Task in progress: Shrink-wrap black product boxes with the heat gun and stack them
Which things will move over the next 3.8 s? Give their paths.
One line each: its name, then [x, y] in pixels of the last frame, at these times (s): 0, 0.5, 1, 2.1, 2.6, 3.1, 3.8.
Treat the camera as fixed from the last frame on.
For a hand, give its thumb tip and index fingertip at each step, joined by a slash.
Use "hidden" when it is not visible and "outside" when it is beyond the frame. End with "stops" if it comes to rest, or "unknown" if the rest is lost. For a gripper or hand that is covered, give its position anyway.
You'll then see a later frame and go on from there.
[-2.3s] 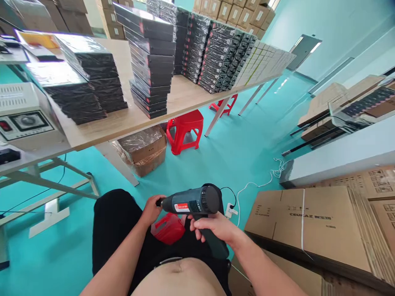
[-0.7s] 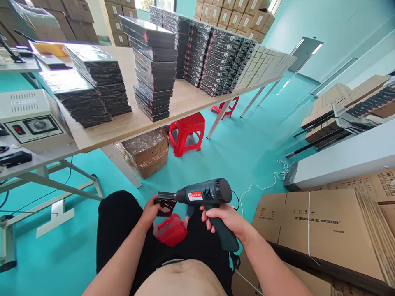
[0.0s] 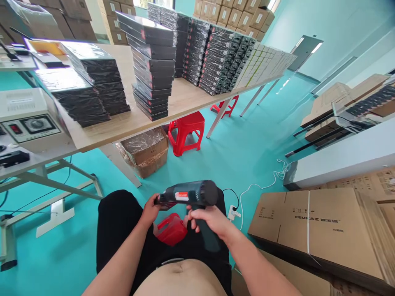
dark teal heat gun: [194, 198] [210, 194] [199, 213] [184, 208] [201, 207] [199, 200] [215, 220]
black product box in shrink film: [163, 201] [164, 206] hidden [158, 203] [159, 203] [153, 198] [149, 204]
right hand: [196, 214]/[191, 212] [208, 208]/[202, 205] [203, 234]/[196, 230] [194, 223]/[186, 221] [209, 221]/[200, 219] [196, 218]/[190, 213] [227, 238]/[213, 236]

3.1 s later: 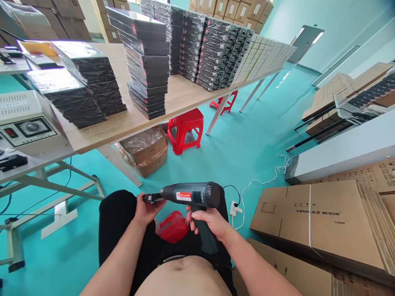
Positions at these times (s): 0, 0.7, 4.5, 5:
dark teal heat gun: [197, 198] [214, 217] hidden [221, 192]
black product box in shrink film: [152, 197] [148, 204] [121, 3] [121, 3]
black product box in shrink film: [80, 51] [80, 51] [155, 177] [168, 195]
left hand: [146, 193]/[152, 195] [151, 193]/[162, 189] [157, 173]/[157, 168] [171, 201]/[170, 194]
right hand: [195, 215]/[189, 211] [226, 234]/[212, 233] unknown

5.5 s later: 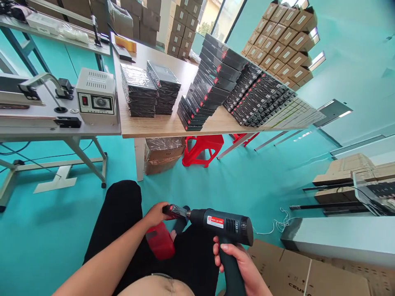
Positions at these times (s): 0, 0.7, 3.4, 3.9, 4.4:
dark teal heat gun: [225, 227] [218, 225] [205, 215] [203, 205] [200, 216]
black product box in shrink film: [173, 207] [172, 212] [161, 215] [161, 209] [160, 202]
right hand: [222, 243]/[215, 239] [215, 241]/[208, 237] [206, 234]/[199, 229] [202, 222]/[194, 217] [200, 235]/[194, 229]

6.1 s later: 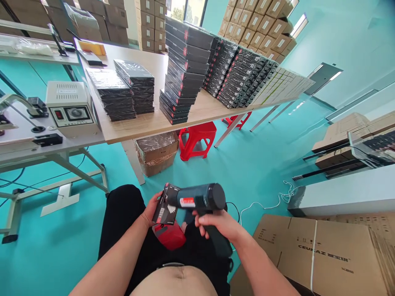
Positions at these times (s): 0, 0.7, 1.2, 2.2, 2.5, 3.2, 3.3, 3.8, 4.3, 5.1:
dark teal heat gun: [199, 201] [195, 206] [209, 190] [191, 223] [206, 185] [207, 207] [207, 202] [206, 209] [201, 201] [214, 206]
black product box in shrink film: hidden [166, 201] [166, 202] [167, 201] [167, 204] [160, 196] [158, 194] [160, 195] [156, 194] [163, 194]
right hand: [201, 221]/[195, 216] [197, 228]/[191, 223] [209, 204]/[204, 202] [198, 244]/[195, 243] [204, 202]/[199, 199] [208, 223]/[201, 218] [206, 221]/[199, 216] [204, 226]/[198, 221] [198, 222]/[192, 217] [213, 219]/[206, 215]

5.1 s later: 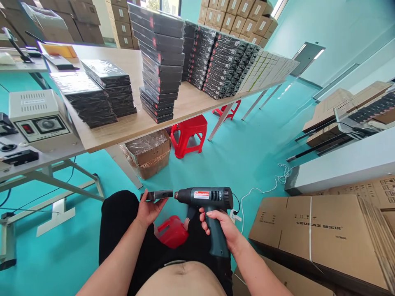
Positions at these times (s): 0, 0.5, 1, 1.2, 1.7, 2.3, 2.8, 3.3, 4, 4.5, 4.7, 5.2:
dark teal heat gun: [209, 200] [204, 201] [214, 208] [213, 209] [207, 206] [211, 194] [207, 193] [204, 187] [201, 217] [215, 207] [217, 198] [209, 193]
black product box in shrink film: [159, 195] [156, 198] [156, 196] [156, 195] [162, 202] [165, 207] [164, 207] [164, 208] [160, 203] [155, 202] [158, 202] [163, 206]
right hand: [209, 213]/[202, 210] [204, 217]/[197, 212] [215, 224]/[207, 220] [213, 226]/[205, 222] [207, 224]/[198, 219] [209, 209]/[202, 206] [207, 211]/[200, 209] [202, 204]/[196, 201] [207, 237]/[200, 232] [217, 223]/[208, 220] [219, 209]/[211, 206] [211, 203]/[203, 201]

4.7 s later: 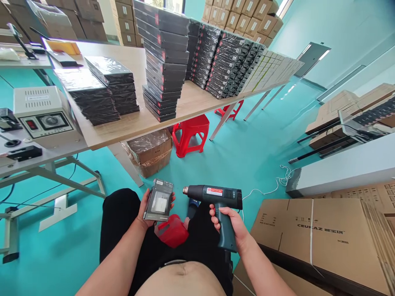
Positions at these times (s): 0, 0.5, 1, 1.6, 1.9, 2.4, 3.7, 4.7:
dark teal heat gun: [218, 198] [211, 193] [192, 200] [184, 214] [195, 184] [199, 213] [199, 202] [205, 198]
left hand: [153, 190]/[169, 189] [160, 193]/[172, 195] [160, 193]/[170, 197] [157, 193]/[166, 193] [157, 193]/[166, 193] [155, 192]/[165, 192] [149, 190]/[154, 194] [148, 190]/[154, 194]
right hand: [220, 209]/[212, 207] [212, 203]/[204, 201] [196, 219]/[189, 216] [194, 237]/[191, 236] [194, 202]/[189, 199] [207, 232]/[198, 227] [195, 221]/[189, 217] [203, 213]/[198, 209]

